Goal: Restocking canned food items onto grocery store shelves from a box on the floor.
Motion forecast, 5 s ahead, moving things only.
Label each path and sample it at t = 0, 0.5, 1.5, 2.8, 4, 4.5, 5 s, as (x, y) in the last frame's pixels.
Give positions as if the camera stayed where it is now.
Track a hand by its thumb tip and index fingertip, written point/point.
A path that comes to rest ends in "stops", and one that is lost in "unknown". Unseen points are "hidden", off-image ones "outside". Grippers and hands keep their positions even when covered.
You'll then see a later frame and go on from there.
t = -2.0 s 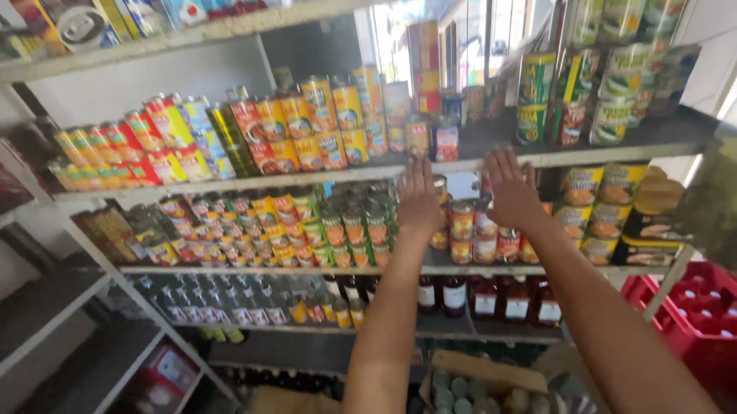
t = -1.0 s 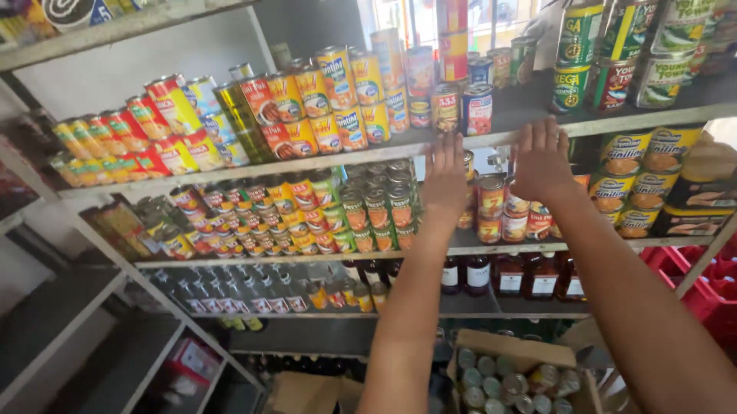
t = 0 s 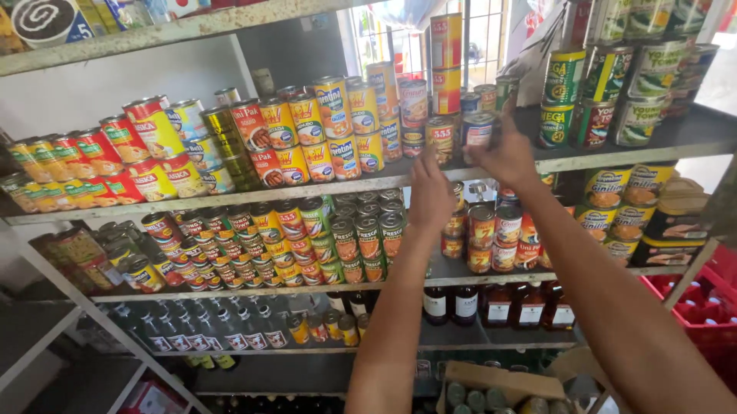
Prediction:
blue and white can with red label: (477, 136) (413, 140) (419, 147) (412, 151) stops
stack of three red and yellow 555 cans: (446, 87) (446, 87) (446, 87) (489, 94) (515, 95) (516, 86) (513, 92)
left hand: (442, 180)/(430, 146) (424, 149)/(393, 113) (439, 156)/(411, 123) (499, 126)/(464, 114) (513, 151)/(485, 114) (526, 138)/(502, 108) (607, 125)/(591, 92)
right hand: (465, 155)/(490, 117) (448, 139)/(448, 115) (455, 162)/(451, 153) (487, 138)/(496, 129) (525, 148)/(532, 135) (533, 146)/(532, 141) (615, 152)/(614, 145)

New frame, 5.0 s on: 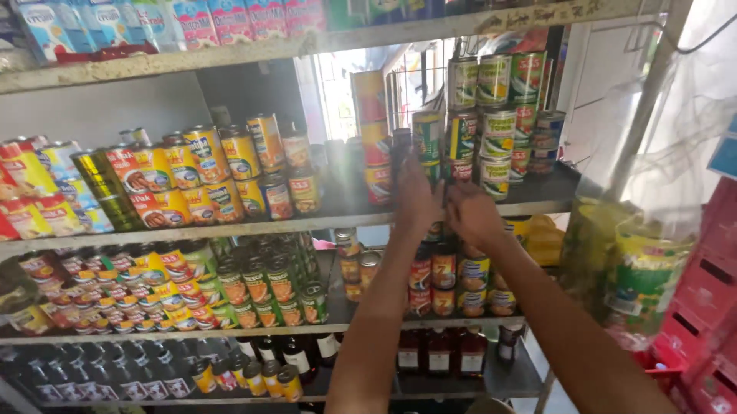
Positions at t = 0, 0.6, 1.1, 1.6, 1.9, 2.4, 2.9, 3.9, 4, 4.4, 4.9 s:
stack of three red and yellow 555 cans: (374, 143) (374, 143) (374, 143) (374, 143) (374, 143) (374, 143) (374, 143) (398, 144) (400, 145) (408, 138) (419, 136)
stack of two green Mega cans: (428, 158) (429, 159) (442, 158) (452, 159) (453, 161) (454, 161) (452, 169) stops
stack of two pale green Young's Town cans: (496, 158) (496, 158) (514, 156) (535, 155) (522, 162) stops
stack of a dark green can and a red Young's Town can: (462, 156) (462, 156) (462, 156) (462, 156) (483, 159) (487, 158) (482, 168) stops
left hand: (439, 180)/(419, 149) (440, 187)/(405, 164) (473, 181)/(430, 178) (474, 179)/(443, 175) (478, 181)/(442, 178) (478, 181)/(444, 175) (443, 186)/(423, 174) (409, 186)/(395, 169) (410, 187)/(398, 168) (417, 181)/(406, 165) (429, 180)/(415, 167)
right hand: (450, 206)/(450, 199) (504, 186)/(531, 166) (502, 192)/(537, 164) (524, 183)/(556, 158) (491, 193)/(497, 166) (490, 190)/(496, 150) (470, 207)/(462, 175) (381, 227)/(385, 212) (383, 224)/(388, 209) (390, 213)/(398, 208) (396, 212)/(405, 203)

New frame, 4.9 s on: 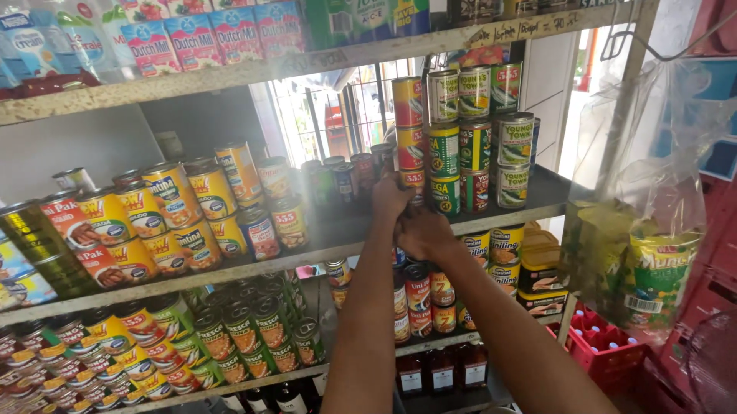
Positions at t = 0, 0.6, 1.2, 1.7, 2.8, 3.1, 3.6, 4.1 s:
stack of three red and yellow 555 cans: (410, 147) (416, 150) (427, 160) (427, 160) (427, 160) (427, 160) hidden hidden
left hand: (420, 191)/(404, 179) (424, 194)/(412, 175) (401, 221)/(398, 200) (447, 215)/(420, 186) (446, 294)/(435, 264) (397, 390)/(387, 361) outside outside
right hand: (396, 229)/(402, 218) (398, 232)/(404, 223) (410, 233)/(400, 217) (498, 211)/(498, 189) (456, 293)/(457, 275) (407, 393)/(393, 367) outside outside

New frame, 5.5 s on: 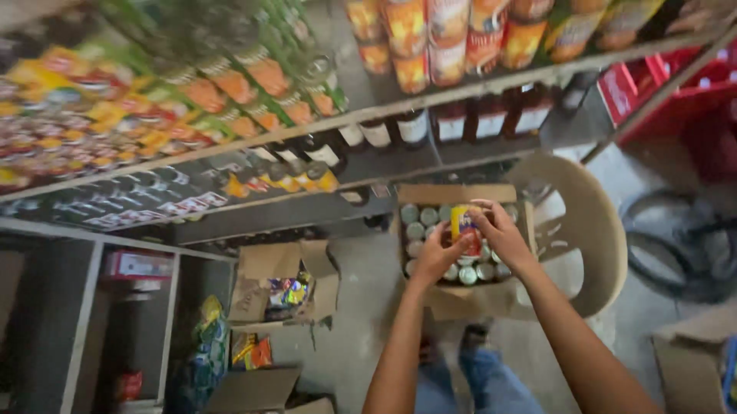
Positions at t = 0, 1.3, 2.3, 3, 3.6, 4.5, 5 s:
yellow and red Argentina can: (465, 231) (348, 69) hidden hidden hidden (350, 81) (350, 81)
yellow and red Argentina can: hidden hidden hidden (409, 247) (430, 251) (460, 220) (335, 105)
left hand: (469, 239)/(459, 218) (337, 81)/(309, 53) (398, 243)/(395, 221) (408, 249)/(399, 236) (418, 254)/(416, 233) (437, 237)/(456, 226) (334, 158)/(290, 106)
right hand: (476, 211)/(471, 203) (343, 148)/(328, 96) (429, 252)/(419, 235) (417, 252)/(421, 240) (435, 247)/(437, 247) (452, 249)/(458, 211) (303, 153)/(283, 86)

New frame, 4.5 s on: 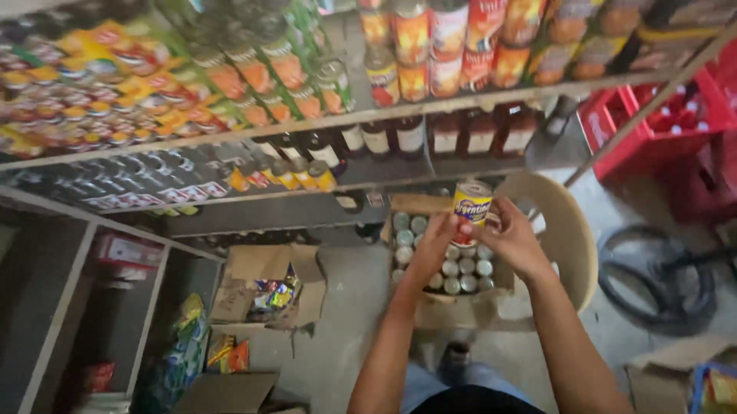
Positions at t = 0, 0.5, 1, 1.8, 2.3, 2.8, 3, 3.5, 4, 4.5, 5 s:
yellow and red Argentina can: (469, 212) (372, 96) (360, 26) (363, 25) (370, 25) stops
yellow and red Argentina can: hidden hidden hidden hidden hidden hidden hidden (430, 228) (444, 229) (464, 237) (427, 185)
left hand: (451, 218)/(467, 212) (376, 134)/(346, 86) (356, 52)/(336, 4) (363, 64)/(328, 4) (362, 80)/(329, 36) (431, 199)/(427, 177) (439, 235)/(431, 215) (427, 248)/(422, 233) (431, 250)/(426, 238) (456, 231)/(461, 233) (426, 189)/(419, 170)
right hand: (465, 225)/(471, 195) (359, 120)/(356, 62) (333, 43)/outside (339, 43)/outside (387, 67)/(385, 45) (437, 200)/(428, 183) (450, 234)/(443, 221) (454, 255)/(455, 242) (446, 233)/(454, 217) (477, 215)/(470, 220) (434, 181)/(437, 155)

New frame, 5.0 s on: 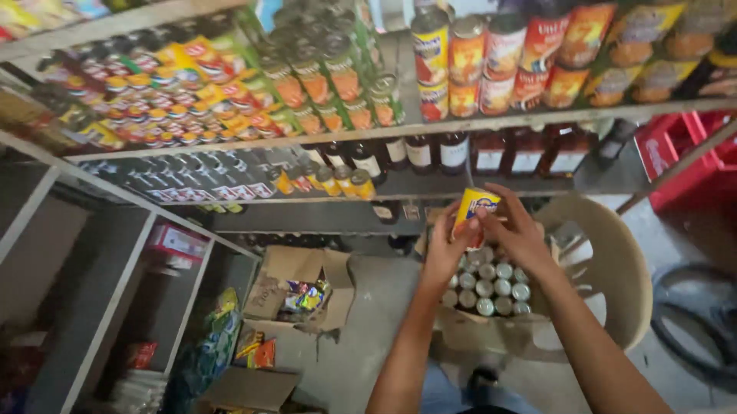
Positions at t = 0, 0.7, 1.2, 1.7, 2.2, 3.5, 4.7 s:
yellow and red Argentina can: (473, 216) (402, 126) (401, 113) (401, 122) (404, 119) (378, 107) (373, 103)
green and orange Fresca can: (386, 101) (384, 105) (391, 102) (384, 104) (379, 104) (371, 90) (361, 74)
left hand: (473, 222)/(465, 201) (360, 134)/(371, 107) (374, 144)/(375, 117) (370, 138)/(370, 114) (368, 124)/(365, 100) (370, 146)/(362, 116) (386, 163)/(367, 122)
right hand: (482, 214)/(486, 188) (390, 139)/(417, 103) (391, 123)/(412, 98) (390, 131)/(413, 111) (392, 131)/(415, 111) (366, 115)/(382, 97) (367, 111)/(374, 91)

